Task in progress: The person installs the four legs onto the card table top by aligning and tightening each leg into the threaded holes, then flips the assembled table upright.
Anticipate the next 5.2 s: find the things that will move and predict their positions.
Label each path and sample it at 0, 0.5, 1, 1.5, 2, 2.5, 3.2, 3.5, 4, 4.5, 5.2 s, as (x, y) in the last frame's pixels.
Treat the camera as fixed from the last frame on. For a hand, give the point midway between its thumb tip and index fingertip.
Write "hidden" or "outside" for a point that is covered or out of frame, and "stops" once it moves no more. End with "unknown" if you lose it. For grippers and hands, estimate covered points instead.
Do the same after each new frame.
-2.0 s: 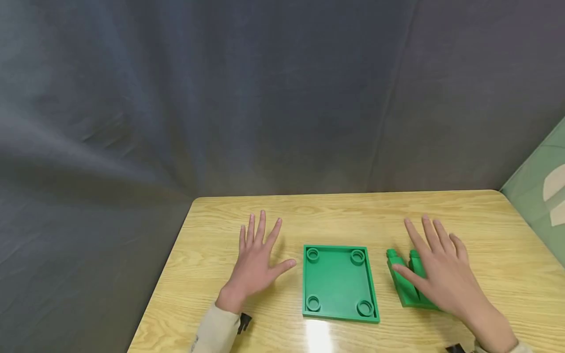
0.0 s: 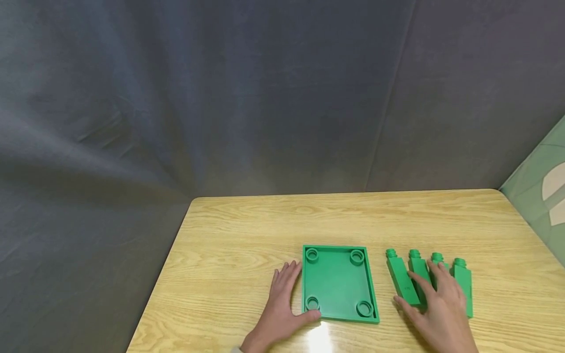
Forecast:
green plastic table leg: (403, 279) (395, 280) (394, 279) (394, 280) (398, 281) (399, 282) (404, 283) (405, 282) (383, 269) (356, 253) (325, 246)
right hand: (409, 286) (401, 288) (397, 289) (403, 288) (409, 286) (416, 283) (421, 281) (423, 277) (399, 261) (369, 245) (332, 239)

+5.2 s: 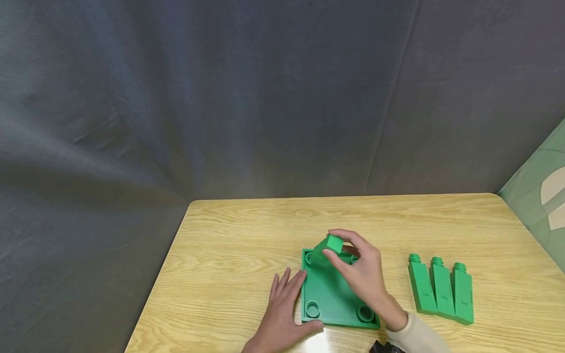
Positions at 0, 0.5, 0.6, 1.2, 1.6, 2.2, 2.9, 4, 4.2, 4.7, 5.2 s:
green plastic table leg: (326, 251) (318, 247) (317, 248) (312, 247) stops
right hand: (332, 242) (322, 240) (321, 241) (314, 240) (315, 238) (316, 242) (315, 236) (314, 239) (314, 239) (314, 244) (313, 239)

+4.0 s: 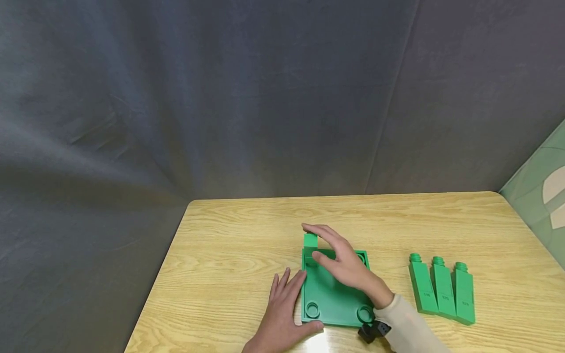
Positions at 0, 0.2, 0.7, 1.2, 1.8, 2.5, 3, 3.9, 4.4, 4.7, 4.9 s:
right hand: (313, 239) (314, 239) (313, 244) (313, 239) (314, 240) (316, 243) (313, 237) (315, 242) (315, 243) (321, 239) (335, 239)

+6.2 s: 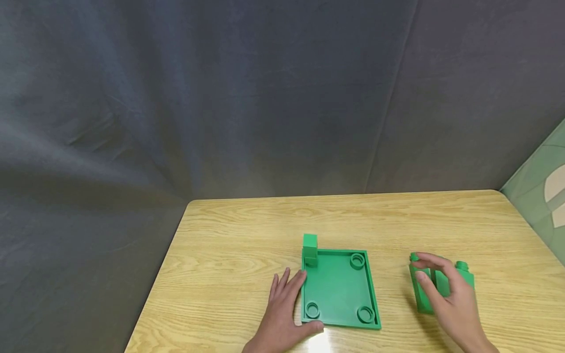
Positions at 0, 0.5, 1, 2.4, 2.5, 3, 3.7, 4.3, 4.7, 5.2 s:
green plastic table leg: (421, 284) (421, 284) (421, 284) (413, 281) (413, 281) (413, 281) (405, 281) (411, 285) stops
right hand: (423, 262) (433, 267) (424, 282) (417, 283) (416, 285) (416, 295) (423, 289) (437, 284) (435, 286) (432, 277)

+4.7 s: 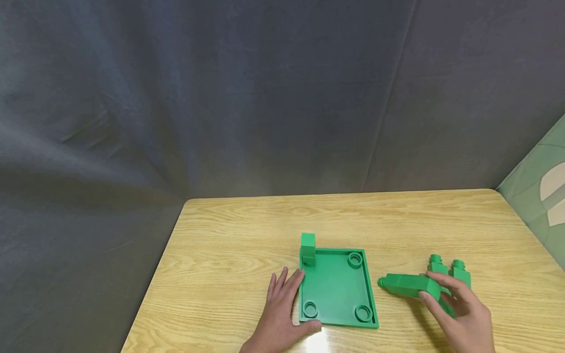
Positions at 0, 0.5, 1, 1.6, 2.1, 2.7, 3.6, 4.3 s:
green plastic table leg: (410, 285) (411, 282) (397, 267) (378, 251) (367, 248) (359, 250) stops
right hand: (432, 285) (429, 276) (412, 257) (389, 240) (375, 238) (362, 240) (368, 239) (370, 235)

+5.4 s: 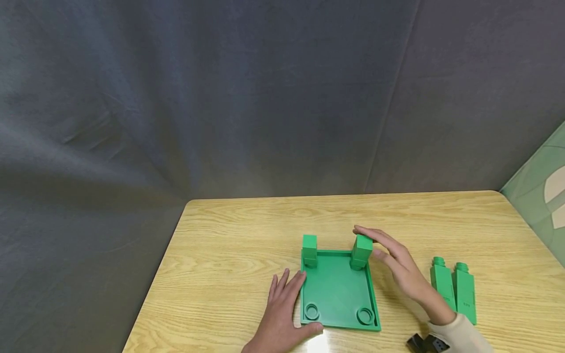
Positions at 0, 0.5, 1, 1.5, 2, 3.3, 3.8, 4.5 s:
right hand: (371, 237) (368, 244) (371, 237) (370, 243) (371, 238) (370, 244) (373, 242) (411, 255)

